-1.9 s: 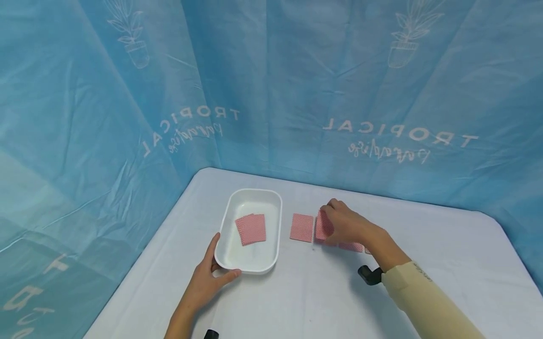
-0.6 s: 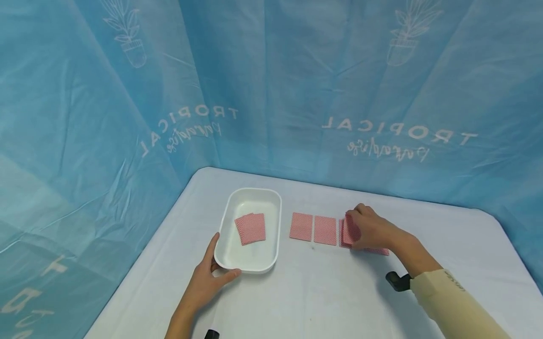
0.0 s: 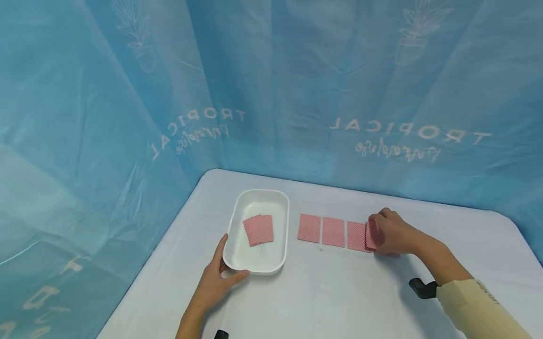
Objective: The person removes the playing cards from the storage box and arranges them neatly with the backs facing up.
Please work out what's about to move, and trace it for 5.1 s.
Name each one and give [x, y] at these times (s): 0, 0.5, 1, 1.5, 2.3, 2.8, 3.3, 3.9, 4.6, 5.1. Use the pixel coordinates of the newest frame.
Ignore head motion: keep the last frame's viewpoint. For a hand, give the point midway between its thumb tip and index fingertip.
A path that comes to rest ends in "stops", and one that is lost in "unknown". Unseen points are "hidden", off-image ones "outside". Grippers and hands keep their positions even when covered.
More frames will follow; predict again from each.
red-backed playing card: [374, 235] [385, 236] [398, 238] [407, 240] [410, 243] [411, 248] stops
right hand: [371, 236] [384, 238] [395, 241] [405, 244] [399, 242] [375, 229] [358, 224] [339, 218] [308, 214] [285, 215]

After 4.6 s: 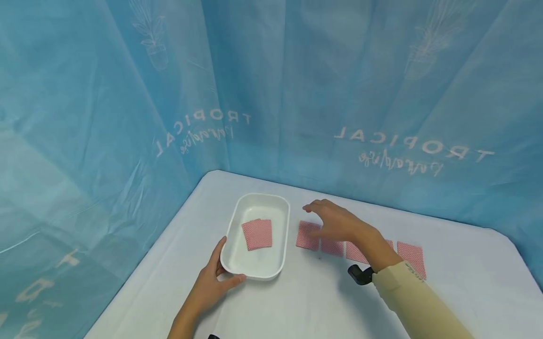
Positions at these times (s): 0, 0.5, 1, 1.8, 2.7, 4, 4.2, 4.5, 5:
right hand: [308, 221] [285, 220] [272, 224] [260, 229] [254, 235] [258, 234] stops

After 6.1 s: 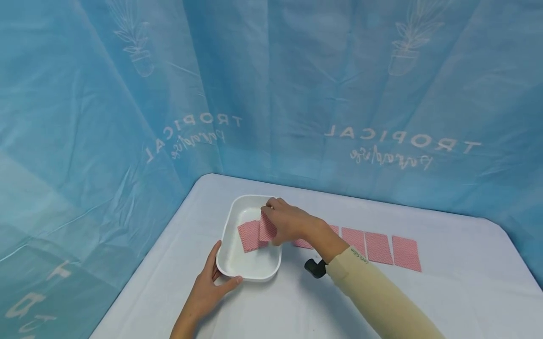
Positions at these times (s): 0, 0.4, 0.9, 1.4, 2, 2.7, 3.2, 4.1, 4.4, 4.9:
red-backed playing card: [267, 227] [278, 224] [285, 224] [295, 226] [312, 230] [322, 233] [332, 236] [349, 239] [358, 241] [369, 244]
right hand: [268, 226] [278, 224] [284, 224] [293, 227] [313, 229] [322, 232] [332, 236] [351, 239] [358, 242] [370, 244]

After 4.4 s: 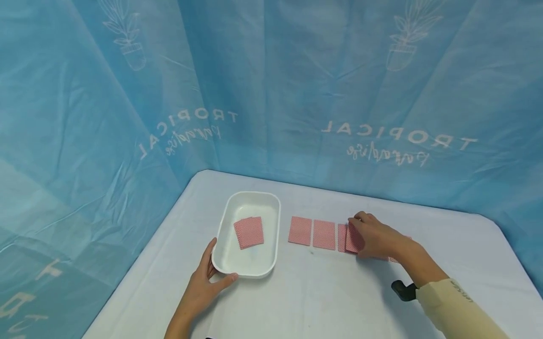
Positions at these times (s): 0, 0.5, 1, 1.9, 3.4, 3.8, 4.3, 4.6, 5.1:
red-backed playing card: [354, 238] [365, 241] [379, 243] [404, 248] [427, 252] [428, 253] [430, 257] stops
right hand: [354, 239] [366, 241] [379, 244] [402, 250] [424, 256] [422, 256] [404, 242] [387, 236] [353, 225]

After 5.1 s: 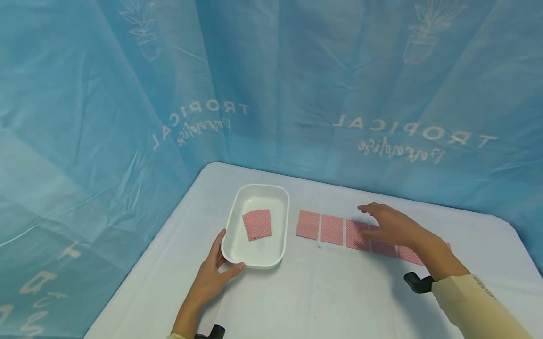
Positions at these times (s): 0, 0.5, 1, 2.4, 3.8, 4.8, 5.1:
right hand: [362, 221] [340, 217] [325, 207] [277, 209] [256, 225] stops

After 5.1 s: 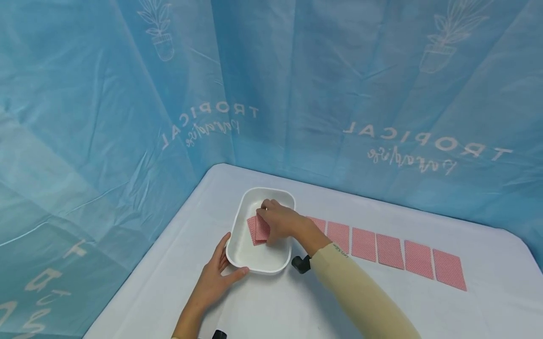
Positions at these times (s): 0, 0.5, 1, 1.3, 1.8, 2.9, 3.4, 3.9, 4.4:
red-backed playing card: [263, 226] [263, 226] [271, 221] [277, 218] [290, 216] [306, 235] [304, 252] [305, 258] [304, 261]
right hand: [262, 229] [265, 227] [270, 223] [276, 219] [289, 218] [305, 235] [303, 252] [304, 258] [303, 262]

